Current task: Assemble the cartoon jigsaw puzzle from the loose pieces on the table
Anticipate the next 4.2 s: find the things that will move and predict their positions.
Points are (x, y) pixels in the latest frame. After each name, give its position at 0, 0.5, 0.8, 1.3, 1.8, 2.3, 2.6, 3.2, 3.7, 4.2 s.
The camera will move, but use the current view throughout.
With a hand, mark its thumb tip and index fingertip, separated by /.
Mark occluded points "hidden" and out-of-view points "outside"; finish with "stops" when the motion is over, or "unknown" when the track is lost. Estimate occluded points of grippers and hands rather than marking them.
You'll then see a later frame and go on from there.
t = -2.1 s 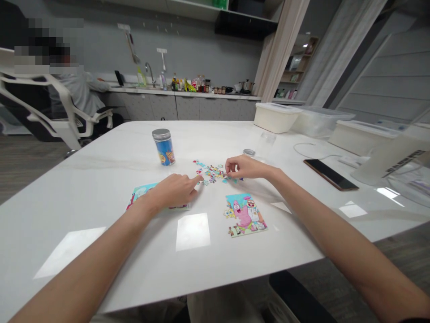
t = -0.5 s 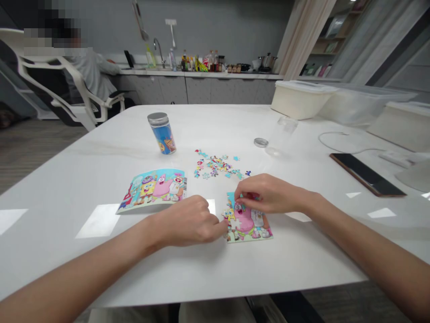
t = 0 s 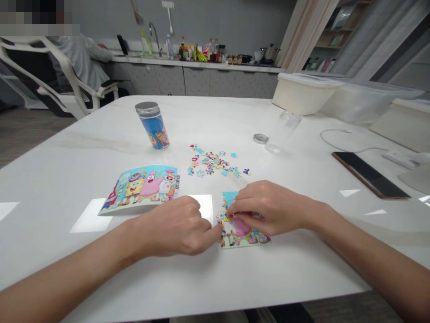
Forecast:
left hand: (208, 224)/(207, 234) (210, 226)/(211, 234) (210, 228)/(208, 235) (221, 244)/(213, 235) (220, 244)/(209, 239) (220, 246)/(208, 238) (217, 239)/(206, 239) (220, 241)/(211, 233) (217, 244)/(200, 244) (218, 245)/(199, 245)

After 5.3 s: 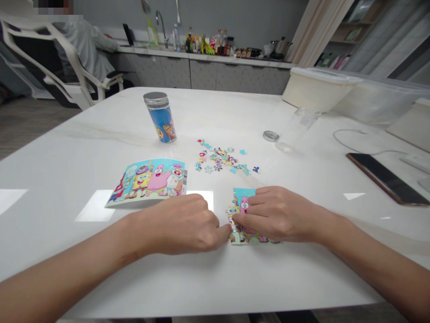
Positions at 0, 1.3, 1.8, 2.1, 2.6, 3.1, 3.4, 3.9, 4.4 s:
yellow puzzle piece with red cartoon mouth: (234, 224) (240, 217) (232, 219) (233, 217) (243, 211) (242, 213) (243, 216) (238, 220) (234, 225)
left hand: (220, 229)/(211, 233) (243, 227)/(229, 230) (231, 228)/(222, 234) (232, 223)/(225, 234) (221, 243)/(225, 238) (224, 245)/(226, 247) (225, 243)/(224, 245) (221, 245)/(218, 250) (219, 245)/(209, 252)
right hand: (243, 218)/(246, 224) (254, 223)/(243, 219) (247, 218)/(236, 215) (237, 219)/(234, 222) (249, 210)/(248, 216) (248, 209)/(245, 213) (247, 211)/(245, 216) (239, 215)/(237, 219) (236, 221)/(233, 224)

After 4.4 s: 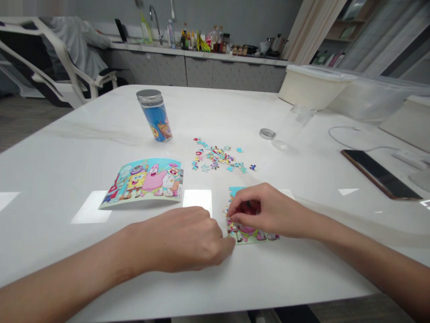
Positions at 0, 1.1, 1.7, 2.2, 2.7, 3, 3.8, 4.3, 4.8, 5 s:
yellow puzzle piece with red cartoon mouth: (231, 224) (231, 223) (231, 221) (230, 221) (231, 222) (230, 218) (230, 219) (230, 221) (235, 227) (242, 197)
right hand: (233, 220)/(230, 223) (245, 223)/(240, 234) (240, 218)/(233, 221) (239, 220)/(236, 225) (240, 218)/(236, 225) (243, 212)/(234, 218) (244, 213)/(240, 224) (241, 217)/(237, 227) (236, 221)/(245, 226) (237, 194)/(250, 200)

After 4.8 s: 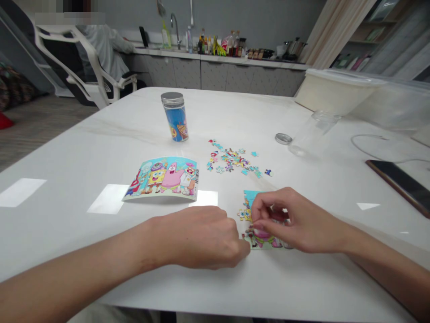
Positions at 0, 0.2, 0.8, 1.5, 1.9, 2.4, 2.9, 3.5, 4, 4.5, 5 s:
yellow puzzle piece with red cartoon mouth: (251, 230) (259, 201) (258, 192) (252, 207) (251, 208) (253, 211) hidden hidden hidden hidden hidden
yellow puzzle piece with blue cartoon eyes: (244, 215) (244, 215) (244, 215) (244, 215) (245, 215) (246, 216) (247, 215) (262, 288) (259, 284) (240, 264) (229, 252)
left hand: (224, 248)/(219, 252) (224, 246)/(221, 252) (237, 218)/(236, 203) (235, 218)/(235, 213) (240, 216)/(235, 217) (241, 213)/(234, 213) (241, 218)/(237, 214) (229, 210)/(232, 209) (245, 290)/(249, 284) (240, 290)/(237, 255) (220, 251)/(222, 241)
right hand: (252, 224)/(261, 230) (255, 197)/(268, 204) (255, 191)/(265, 196) (248, 207)/(259, 206) (247, 207)/(257, 207) (251, 208)/(261, 210) (278, 228)/(266, 233) (277, 226)/(269, 231) (274, 226)/(267, 230) (275, 224)/(267, 230) (275, 215)/(265, 219)

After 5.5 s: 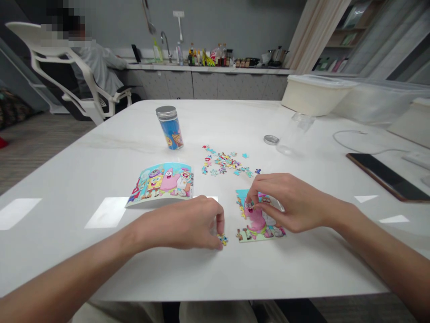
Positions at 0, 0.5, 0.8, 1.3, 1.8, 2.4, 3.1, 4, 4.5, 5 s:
yellow puzzle piece with blue cartoon eyes: (223, 240) (232, 209) (235, 208) (239, 210) (239, 210) (239, 211) (240, 211) (233, 208) (239, 206) (238, 206)
left hand: (220, 246)/(218, 237) (232, 208)/(232, 216) (230, 204)/(232, 210) (231, 206)/(235, 214) (225, 216)/(228, 222) (225, 211)/(231, 212) (233, 213)/(234, 212) (234, 207)/(232, 213) (240, 205)/(234, 209) (237, 205)/(232, 202)
right hand: (261, 203)/(254, 207) (263, 200)/(258, 202) (263, 201)/(258, 202) (264, 211)/(253, 213) (264, 212)/(258, 217) (263, 212)/(255, 215) (264, 212)/(258, 215) stops

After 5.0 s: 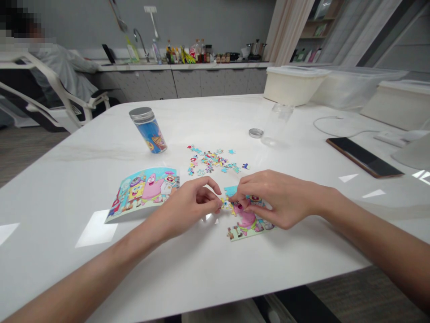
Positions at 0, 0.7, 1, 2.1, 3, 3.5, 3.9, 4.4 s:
yellow puzzle piece with red cartoon mouth: hidden hidden hidden hidden (230, 199) (232, 215) (233, 218) (227, 217)
yellow puzzle piece with blue cartoon eyes: (226, 205) (229, 209) (230, 209) (227, 211) (225, 203) (228, 215) hidden hidden
left hand: (225, 204)/(221, 202) (224, 213)/(228, 216) (222, 216)/(223, 227) (217, 210)/(224, 210) (228, 202)/(225, 202) (229, 219)/(228, 224) (231, 218)/(226, 222) (216, 244)/(223, 254)
right hand: (253, 209)/(248, 212) (252, 209)/(249, 212) (253, 209)/(249, 213) (243, 196)/(239, 199) (226, 200)/(232, 204) (238, 210)/(234, 216) (233, 215)/(233, 215) (230, 216)/(228, 218)

